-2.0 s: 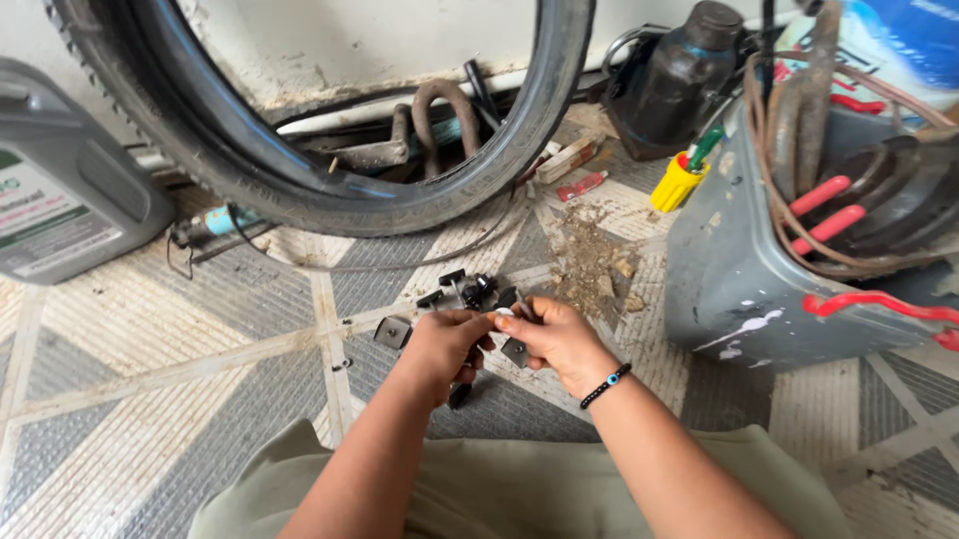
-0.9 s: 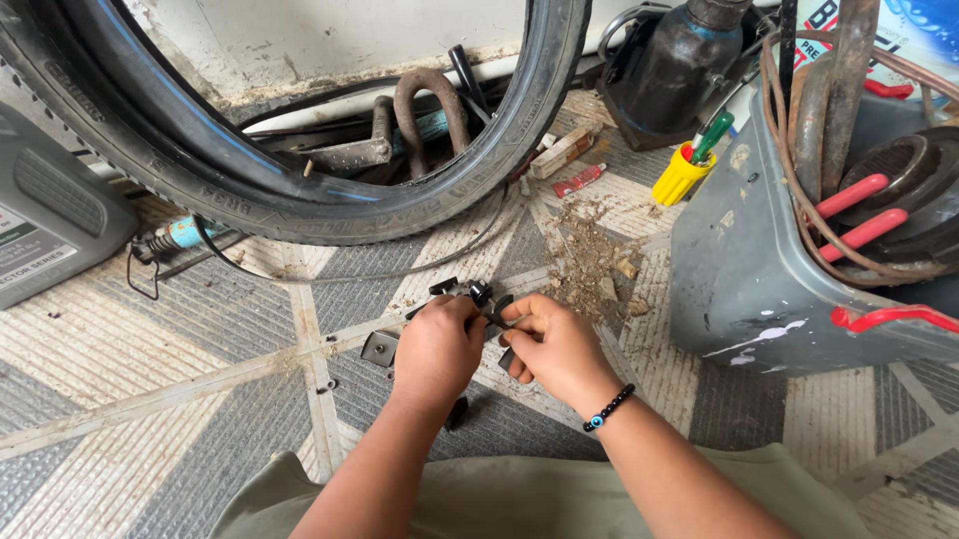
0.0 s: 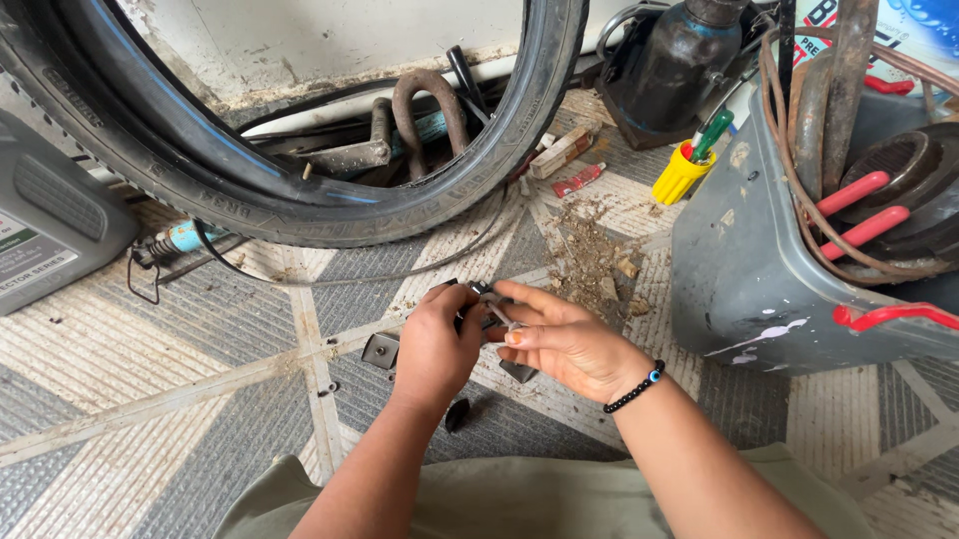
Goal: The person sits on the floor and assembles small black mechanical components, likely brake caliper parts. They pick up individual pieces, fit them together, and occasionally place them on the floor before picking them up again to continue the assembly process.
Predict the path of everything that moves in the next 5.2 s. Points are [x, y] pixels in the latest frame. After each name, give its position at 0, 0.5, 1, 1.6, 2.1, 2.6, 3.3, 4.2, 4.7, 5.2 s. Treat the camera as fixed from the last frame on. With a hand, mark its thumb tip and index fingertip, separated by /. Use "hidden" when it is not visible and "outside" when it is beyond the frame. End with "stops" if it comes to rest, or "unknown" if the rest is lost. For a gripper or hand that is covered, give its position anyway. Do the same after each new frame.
black round cap: [460, 317] [461, 316] [463, 320] [472, 323] [468, 324] [458, 317] [485, 316] [487, 312] [476, 301] [455, 315]
steel bolt with washer: [501, 314] [504, 319] [504, 311] [509, 311] [502, 310] [528, 277] [517, 305] [491, 310] [487, 302] [474, 316]
left hand: [479, 309]/[473, 305] [484, 311]/[477, 310] [491, 312]/[484, 311] [499, 318]/[491, 315] [494, 317]/[488, 310] [473, 331]/[462, 284] [503, 334]/[493, 290] [507, 326]/[501, 290] [498, 318]/[484, 288] [487, 335]/[474, 300]
right hand: [516, 333]/[497, 290] [522, 342]/[495, 296] [518, 334]/[503, 298] [515, 328]/[511, 306] [518, 315]/[509, 304] [558, 280]/[548, 275] [534, 305]/[521, 304] [523, 310]/[507, 303] [501, 328]/[496, 304] [488, 329]/[489, 314]

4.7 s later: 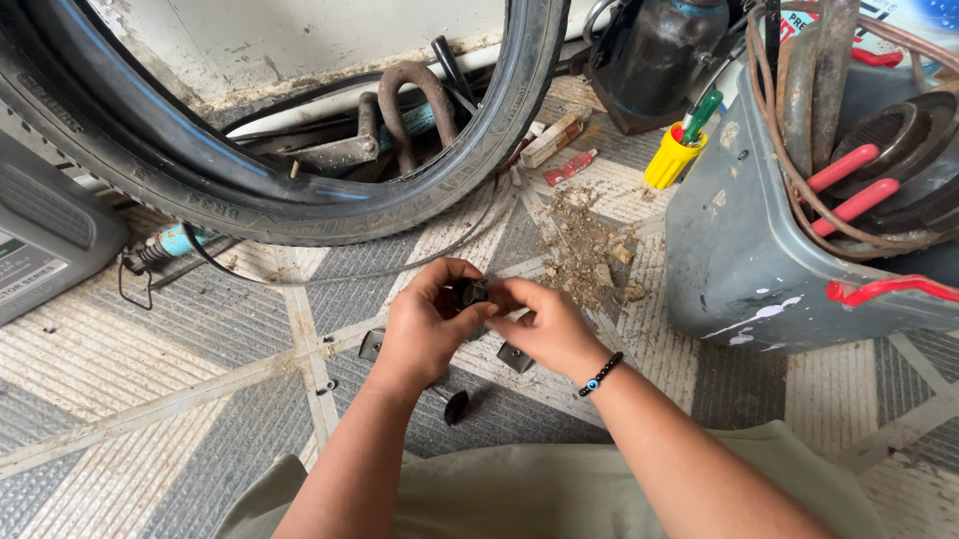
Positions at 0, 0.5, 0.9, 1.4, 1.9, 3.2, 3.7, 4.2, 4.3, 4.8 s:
black round cap: [466, 295] [446, 310] [383, 299] [401, 293] [408, 312] [430, 302] [411, 291] [415, 293] [414, 293] [423, 293]
steel bolt with washer: [478, 295] [465, 310] [414, 303] [423, 306] [437, 305] [465, 284] [465, 280] [468, 289] [467, 289] [474, 294]
square metal end plate: [515, 356] [515, 356] [515, 356] [515, 349] [549, 304] [494, 274] [476, 275] [472, 279] [470, 279] [480, 291]
left hand: [489, 311]/[474, 281] [479, 329]/[464, 293] [415, 312]/[397, 283] [433, 313]/[422, 281] [415, 285]/[413, 280] [436, 283]/[436, 272] [444, 279]/[437, 272] [449, 282]/[441, 273] [448, 282]/[441, 273] [457, 292]/[455, 276]
right hand: [494, 321]/[488, 297] [481, 323]/[481, 308] [505, 329]/[510, 313] [515, 366]/[532, 342] [545, 311]/[543, 288] [522, 273]/[495, 248] [504, 288]/[488, 251] [498, 303]/[491, 250] [496, 306]/[489, 251] [511, 290]/[493, 266]

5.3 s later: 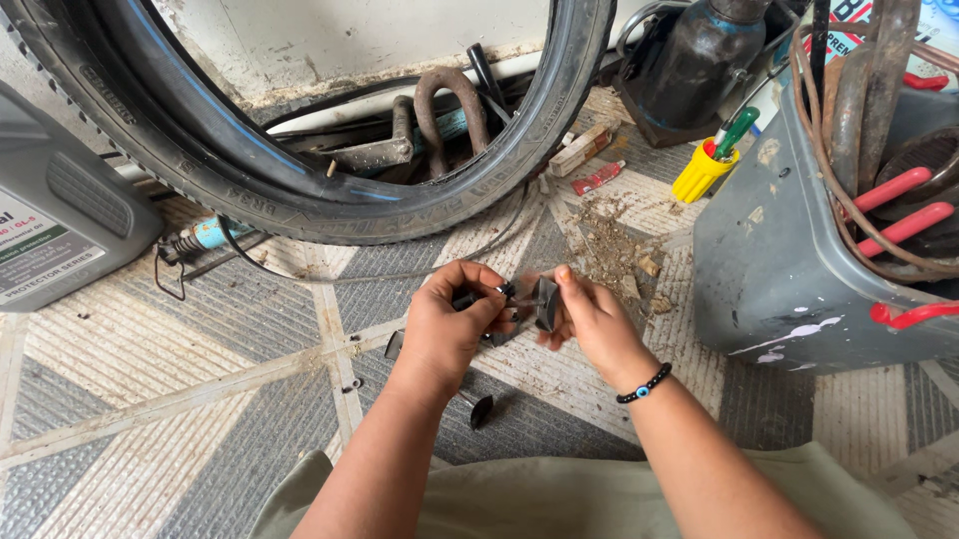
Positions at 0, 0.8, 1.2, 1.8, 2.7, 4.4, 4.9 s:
square metal end plate: [545, 304] [527, 298] [529, 295] [537, 291] [530, 294] [531, 307] [531, 304]
right hand: [563, 271]/[530, 280] [545, 316]/[533, 277] [546, 311]/[537, 274] [561, 296]/[547, 261] [548, 311]/[536, 268] unknown

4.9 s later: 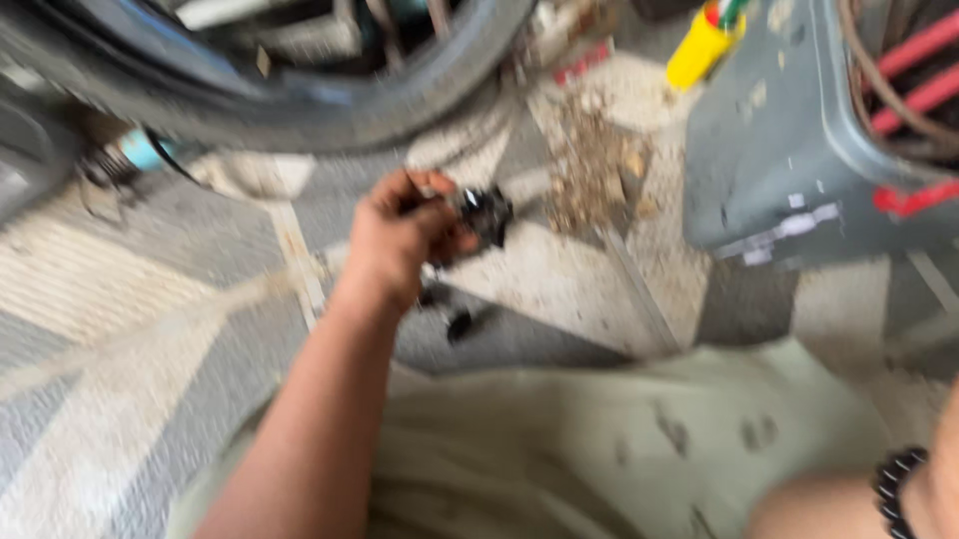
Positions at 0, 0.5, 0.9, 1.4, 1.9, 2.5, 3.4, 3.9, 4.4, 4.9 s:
black round cap: hidden [418, 221] [438, 230] [453, 219] [519, 201] [520, 205] hidden hidden hidden [516, 196]
steel bolt with washer: hidden [466, 214] [483, 214] [493, 227] [541, 219] [531, 223] hidden hidden hidden [519, 220]
square metal end plate: [494, 217] [491, 208] [524, 212] [527, 231] [563, 236] [537, 241] stops
left hand: [449, 211]/[449, 192] [439, 204]/[437, 178] [445, 207]/[457, 196] [434, 209]/[446, 214] [362, 191]/[376, 193] [325, 196]/[380, 208] [440, 202]/[510, 218] [463, 184]/[540, 211] [446, 172]/[494, 184] [356, 209]/[401, 213]
right hand: [831, 356]/[886, 171] [493, 247]/[497, 145] [521, 203]/[507, 178] [534, 207]/[517, 199] [557, 212]/[564, 212] [523, 235]/[542, 221] [779, 303]/[782, 301] [618, 348]/[628, 324] [568, 267]/[582, 249] [550, 246]/[562, 216]

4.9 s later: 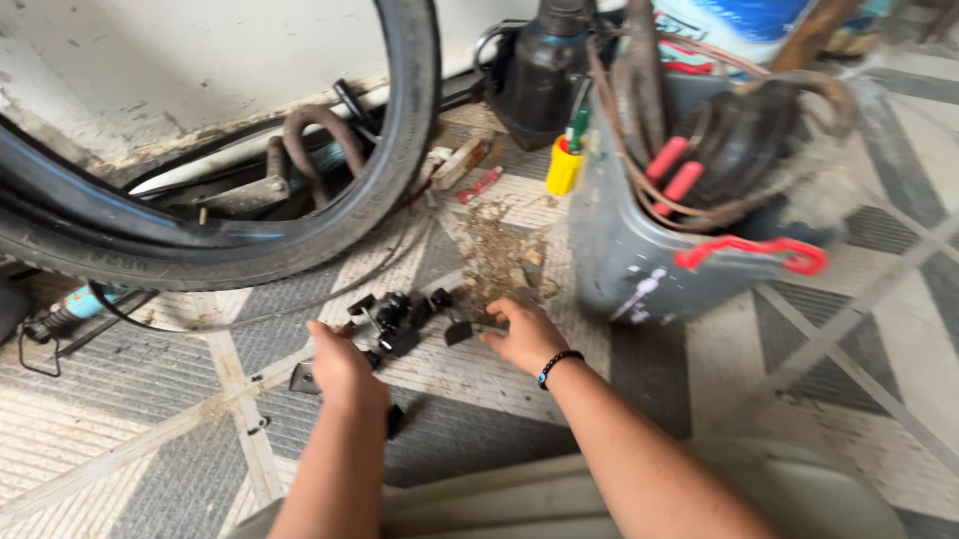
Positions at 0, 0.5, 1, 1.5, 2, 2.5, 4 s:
square metal end plate: [304, 379] [304, 379] [304, 379] [304, 379] [304, 379] [304, 379] [284, 394]
assembled black chain adjuster: [393, 419] [393, 419] [393, 419] [393, 419] [353, 406] [392, 363] [401, 387]
bunch of black chain adjusters: [391, 323] [386, 323] [414, 316] [415, 332] stops
left hand: [309, 326]/[350, 324] [309, 323]/[361, 309] [220, 315]/[278, 288] [133, 298]/[185, 280] [145, 284]/[190, 277] [86, 284]/[152, 266] [48, 313]/[98, 297]
right hand: [482, 338]/[490, 311] [386, 365]/[370, 328] [413, 350]/[415, 338] [363, 344]/[341, 332] [359, 413]/[355, 391] [402, 369]/[400, 358] [270, 392]/[271, 399]

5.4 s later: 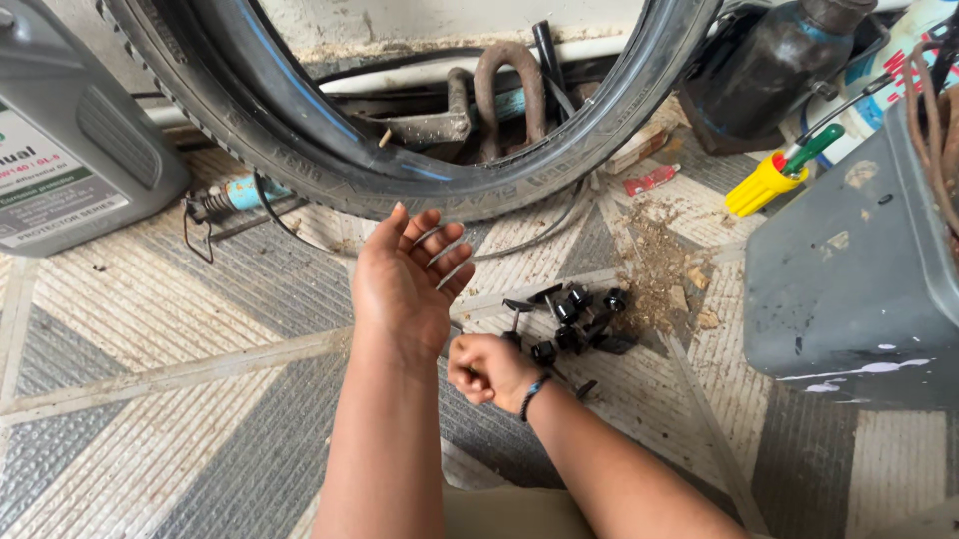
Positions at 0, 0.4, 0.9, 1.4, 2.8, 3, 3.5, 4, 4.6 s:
steel bolt with washer: [614, 322] [614, 322] [614, 322] [614, 322] [614, 322] [614, 322] [614, 322] [625, 317] [637, 311]
square metal end plate: [613, 344] [613, 344] [613, 344] [613, 344] [613, 344] [613, 344] [613, 344] [613, 344] [651, 331]
square metal end plate: hidden hidden [489, 259] [505, 289] [559, 286] [623, 312] [635, 364] [621, 382] [621, 382]
left hand: [398, 208]/[431, 218] [417, 204]/[444, 221] [430, 227]/[444, 240] [482, 255]/[515, 257] [534, 267]/[548, 276] [508, 249]/[511, 259] [497, 266]/[508, 283] [493, 287]/[491, 318] [526, 282]/[530, 299]
right hand: [451, 360]/[453, 362] [441, 335]/[455, 333] [475, 275]/[513, 272] [515, 255]/[506, 250] [585, 283]/[581, 265] [634, 317]/[630, 303] [650, 365]/[646, 354] [617, 350]/[625, 322] [652, 335]/[648, 324]

